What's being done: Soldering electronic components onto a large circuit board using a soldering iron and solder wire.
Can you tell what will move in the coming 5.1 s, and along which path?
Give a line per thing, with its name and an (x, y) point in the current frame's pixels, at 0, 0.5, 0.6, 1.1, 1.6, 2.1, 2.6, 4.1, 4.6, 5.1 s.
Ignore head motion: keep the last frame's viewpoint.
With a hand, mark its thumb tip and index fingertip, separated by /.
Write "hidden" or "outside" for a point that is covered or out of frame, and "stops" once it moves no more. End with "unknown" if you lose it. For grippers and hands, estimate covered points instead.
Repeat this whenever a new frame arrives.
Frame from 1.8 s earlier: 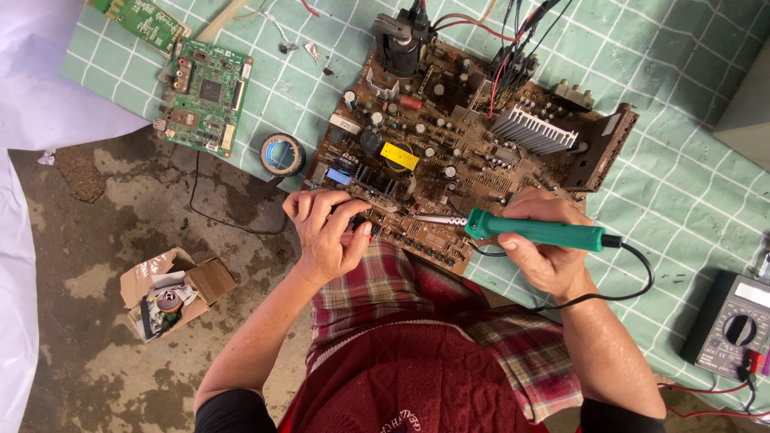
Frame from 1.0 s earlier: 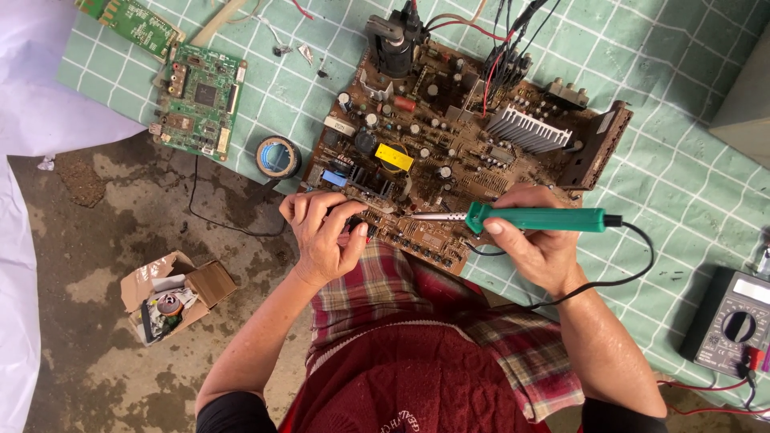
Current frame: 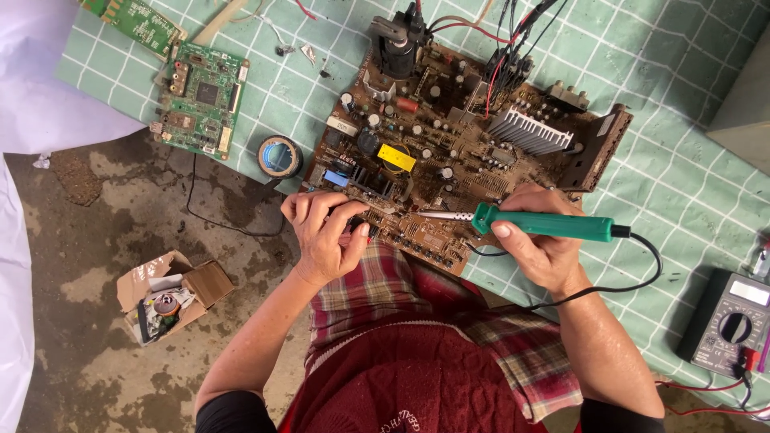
green-handled soldering iron: (517, 223) (516, 227) (516, 228) (516, 228) (515, 230) (518, 224) (522, 214) (514, 214) (527, 208) (531, 205)
right hand: (496, 223)/(503, 208) (494, 227)/(499, 213) (492, 227)/(499, 213) (494, 226)/(500, 214) (490, 228)/(498, 218) (496, 219)/(500, 211) (504, 213)/(504, 204) (499, 213)/(497, 206) (510, 206)/(508, 202) (514, 200)/(511, 199)

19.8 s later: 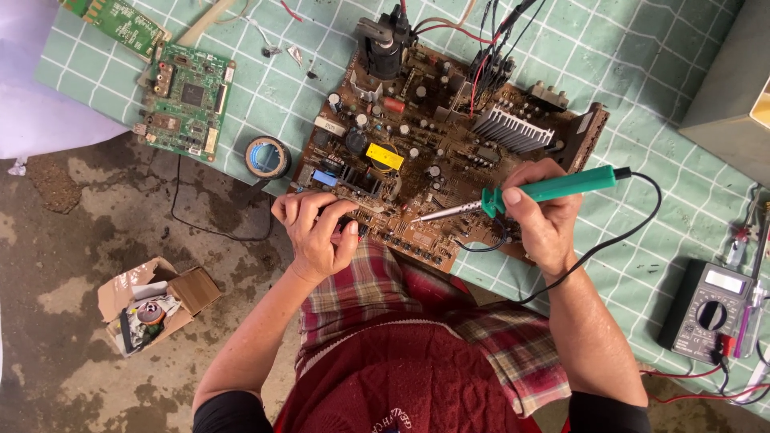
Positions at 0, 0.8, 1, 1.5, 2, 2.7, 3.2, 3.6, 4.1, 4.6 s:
right hand: (508, 190)/(505, 189) (497, 195)/(496, 195) (496, 193)/(498, 192) (495, 196)/(495, 196) (507, 188)/(504, 189) (504, 188)/(504, 190) (502, 190)/(500, 189) (503, 187)/(496, 187) (495, 192)/(493, 193) (492, 194)/(493, 192)

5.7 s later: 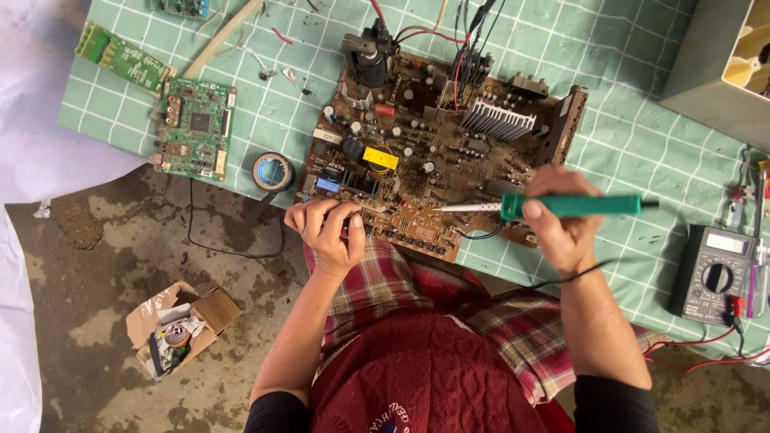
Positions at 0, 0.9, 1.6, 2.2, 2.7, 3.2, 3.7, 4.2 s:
green-handled soldering iron: (545, 207) (555, 251) (556, 242) (555, 250) (552, 226) (494, 168) (485, 162) (491, 162)
left hand: (357, 217)/(360, 207) (358, 221)/(359, 212) (359, 219)/(359, 211) (358, 219)/(360, 210) (359, 214)/(358, 206) (362, 191)/(356, 169) (354, 210)/(352, 192) (274, 184)/(273, 177)
right hand: (530, 204)/(528, 195) (546, 243)/(547, 238) (543, 233)/(544, 232) (544, 244)/(545, 236) (550, 227)/(553, 214) (503, 166)/(494, 155) (498, 156)/(485, 149) (497, 151)/(490, 147)

